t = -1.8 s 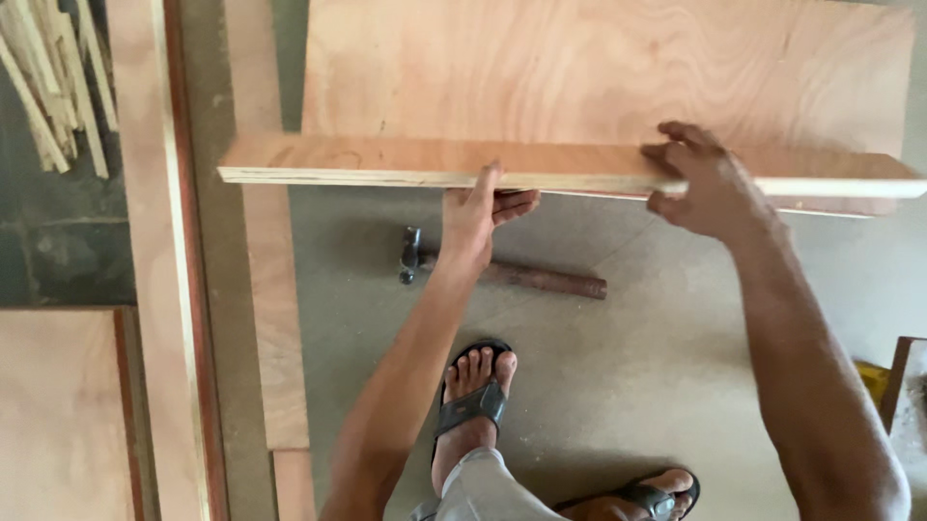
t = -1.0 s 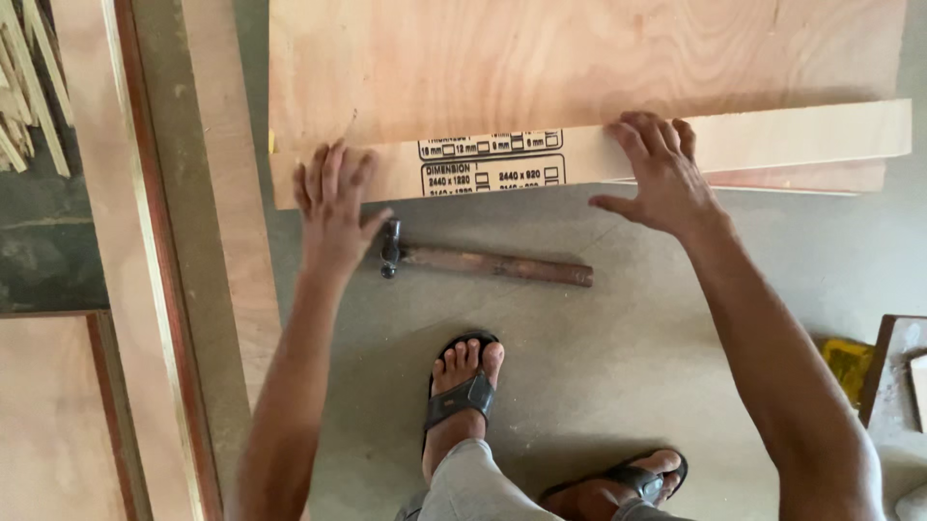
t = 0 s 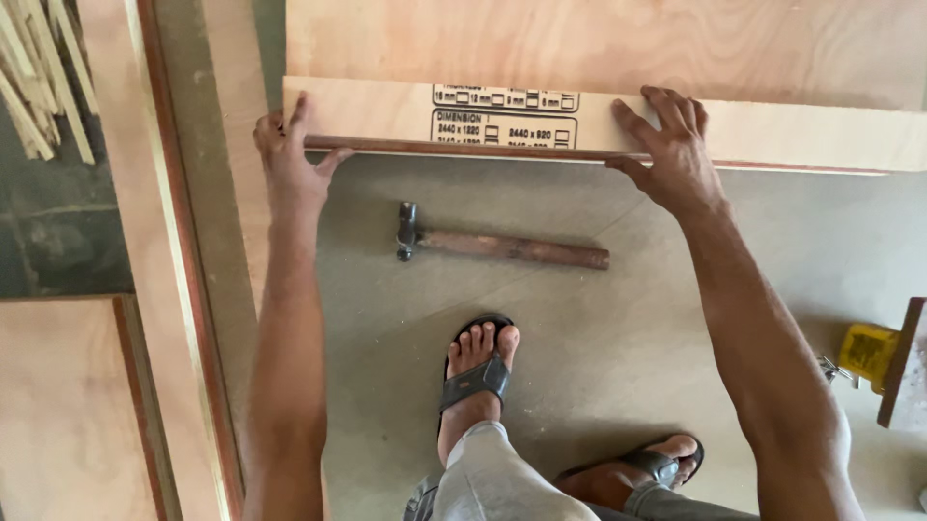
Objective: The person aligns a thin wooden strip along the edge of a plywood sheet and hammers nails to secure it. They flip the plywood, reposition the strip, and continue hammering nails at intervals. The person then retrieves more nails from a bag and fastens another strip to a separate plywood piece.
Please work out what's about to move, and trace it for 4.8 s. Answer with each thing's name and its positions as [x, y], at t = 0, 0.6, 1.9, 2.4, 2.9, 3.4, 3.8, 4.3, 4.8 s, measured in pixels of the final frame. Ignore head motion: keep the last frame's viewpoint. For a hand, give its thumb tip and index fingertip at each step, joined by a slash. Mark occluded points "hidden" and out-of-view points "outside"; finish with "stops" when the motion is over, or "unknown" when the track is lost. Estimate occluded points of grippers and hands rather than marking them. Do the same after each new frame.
plywood strip with printed label: [605, 124] [604, 127] [594, 125] [594, 129] [580, 140] [586, 138] [586, 136] [582, 134] [619, 157]
left hand: [352, 154]/[304, 93] [348, 150]/[304, 99] [349, 147]/[318, 91] [340, 132]/[307, 115] [304, 118]/[281, 118] [300, 120]/[276, 120] [300, 119]/[276, 120] [296, 122]/[273, 126] [320, 157]/[266, 146]
right hand: [610, 167]/[617, 107] [610, 167]/[618, 110] [616, 161]/[623, 110] [687, 135]/[724, 89] [901, 166]/[912, 159] [906, 160]/[921, 153] [911, 142]/outside [903, 145]/outside [580, 174]/[591, 148]

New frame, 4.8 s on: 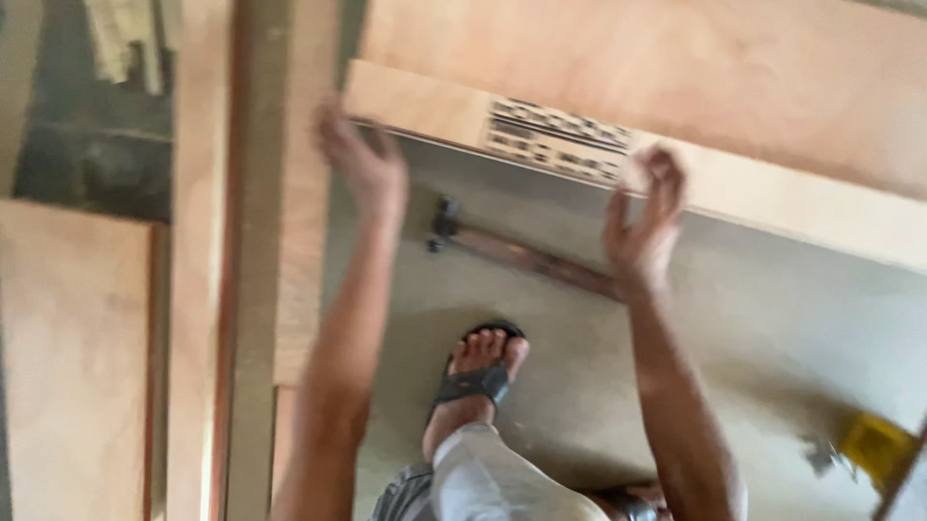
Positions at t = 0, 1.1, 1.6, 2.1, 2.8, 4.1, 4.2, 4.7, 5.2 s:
wide plywood panel: [659, 75] [659, 75] [659, 75] [659, 75] [659, 75] [663, 140] [661, 121] [651, 134] [666, 133]
long plain plywood strip: [310, 87] [306, 166] [310, 197] [280, 206] [233, 88] outside outside outside outside
left hand: [379, 120]/[333, 98] [313, 252]/[301, 267] [319, 246]/[294, 253] [280, 262]/[276, 279] [157, 199]/[117, 207] [384, 30]/[377, 84] [384, 30]/[379, 88] [379, 32]/[379, 82] [390, 50]/[379, 105]
right hand: [627, 183]/[643, 160] [403, 255]/[404, 221] [408, 269]/[407, 240] [401, 271]/[401, 243] unknown

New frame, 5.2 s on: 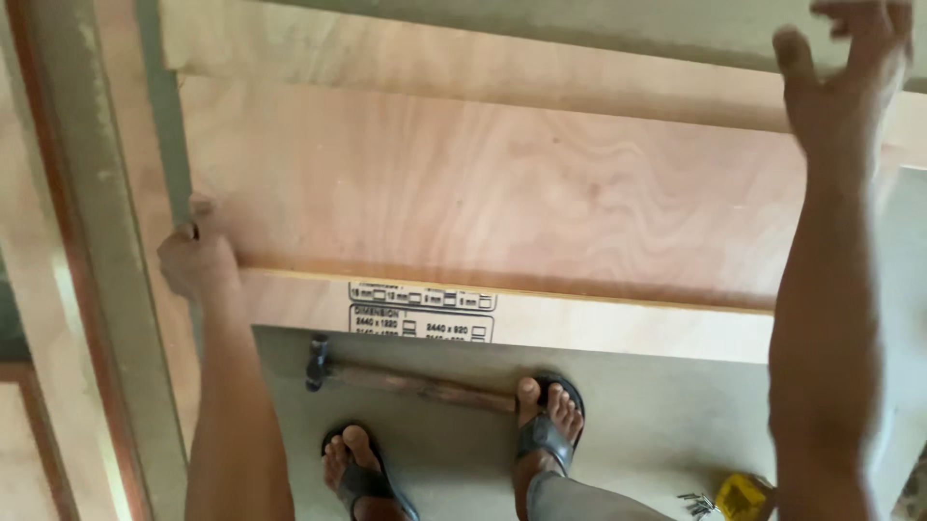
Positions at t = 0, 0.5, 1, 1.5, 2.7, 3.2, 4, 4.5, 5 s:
plywood strip with printed label: [529, 320] [529, 320] [529, 320] [534, 300] [553, 296] [512, 303] [437, 316] [429, 382] [436, 417]
wide plywood panel: [529, 203] [522, 187] [566, 153] [528, 189] [482, 425] stops
ball-peen hammer: [410, 384] [410, 384] [410, 384] [410, 384] [410, 384] [517, 509] outside stops
small yellow box: [743, 496] [743, 496] [743, 496] [743, 496] [743, 496] [743, 496] outside outside outside
left hand: [206, 194]/[210, 251] [224, 201]/[233, 228] [265, 174]/[252, 195] [208, 246]/[223, 269] [520, 321]/[519, 273] unknown
right hand: [789, 76]/[822, 49] [846, 208]/[847, 246] [793, 159]/[884, 119] [818, 299]/[869, 320] [512, 395]/[531, 366] outside outside/[691, 513] outside outside

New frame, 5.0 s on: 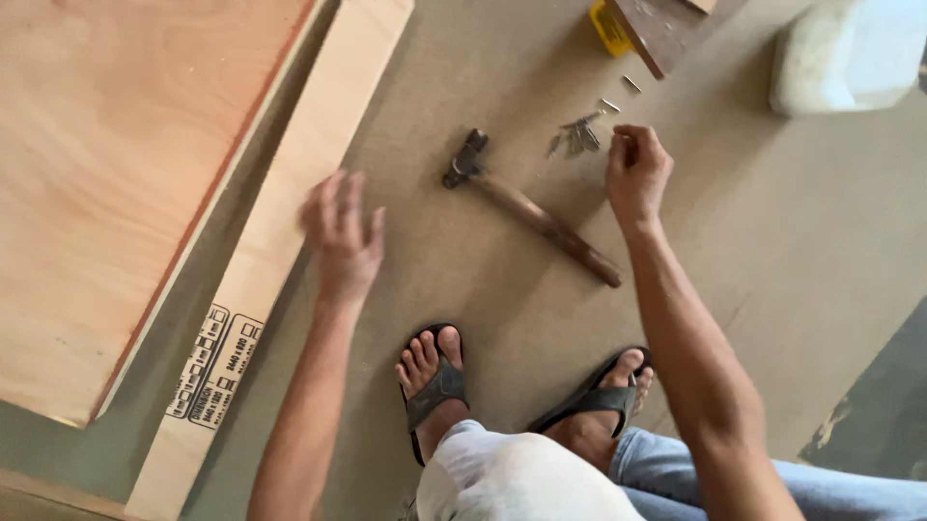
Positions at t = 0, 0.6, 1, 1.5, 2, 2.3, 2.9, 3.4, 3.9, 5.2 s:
plywood strip with printed label: [282, 232] [282, 232] [282, 232] [306, 263] [312, 288] [318, 294] [220, 241] stops
ball-peen hammer: [533, 214] [580, 261] [573, 240] stops
left hand: [382, 205]/[355, 170] [549, 242]/[542, 207] [407, 146]/[367, 108] [382, 170]/[353, 135] [384, 190]/[354, 159] [355, 215]/[333, 206] outside outside outside outside
right hand: [612, 132]/[613, 129] [619, 116]/[621, 108] [637, 110]/[639, 102] [633, 94]/[633, 88] [621, 64]/[618, 38] [566, 34]/[566, 27] [286, 257]/[278, 247] [129, 291]/[124, 286] [258, 511]/[243, 510] outside

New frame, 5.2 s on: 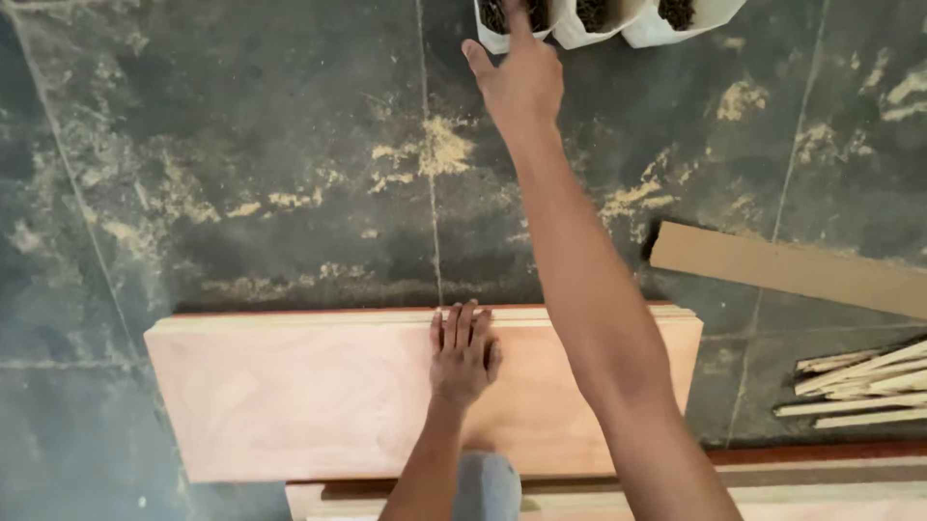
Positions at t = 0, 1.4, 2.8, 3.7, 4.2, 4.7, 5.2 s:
white plastic tub of nails: [511, 20] outside outside outside stops
left hand: [497, 342]/[487, 311] outside outside outside outside outside outside
right hand: [481, 55]/[517, 16] outside outside outside outside outside outside

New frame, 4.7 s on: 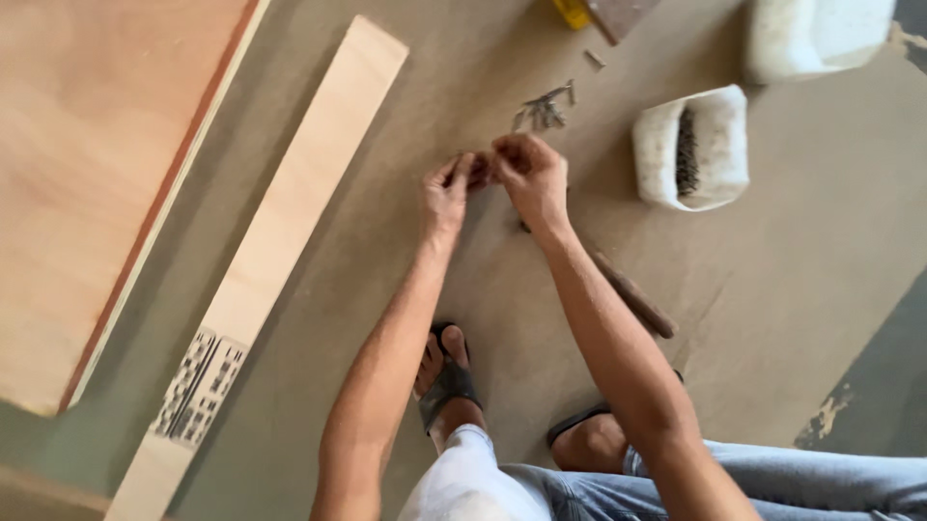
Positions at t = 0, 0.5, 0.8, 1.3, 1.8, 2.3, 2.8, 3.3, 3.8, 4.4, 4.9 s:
plywood strip with printed label: [258, 275] [258, 275] [258, 275] [258, 275] [258, 275] [258, 275] [258, 275] [237, 294] [217, 321] [220, 348] [237, 341]
ball-peen hammer: [605, 269] [605, 269] [605, 269] [605, 269] [605, 269] [605, 269] [605, 269] [605, 269] [557, 247] [426, 151] [433, 153]
bunch of loose steel nails: [543, 109] [539, 116] [574, 82] [663, 64] [674, 44] [656, 59] stops
single thin nail: [487, 162] [478, 154] [475, 155] [493, 162] [489, 139] [461, 141] [463, 171] [261, 149] [266, 182] [339, 103] [342, 104]
left hand: [467, 158]/[479, 157] [482, 159]/[488, 165] [481, 157]/[487, 165] [496, 167]/[495, 171] [494, 148]/[497, 147] [472, 142]/[472, 142] [462, 166]/[463, 165] [266, 154]/[263, 149] [273, 194]/[268, 186] [346, 107]/[343, 100] [345, 107]/[339, 100]
right hand: [504, 150]/[506, 139] [514, 126]/[552, 64] [549, 91]/[555, 78] [653, 63]/[662, 62] [626, 69]/[660, 42] [550, 150]/[553, 128] [470, 173]/[471, 163] [520, 196]/[535, 177] [527, 191]/[530, 174] [426, 170]/[429, 176] [426, 171]/[427, 173]

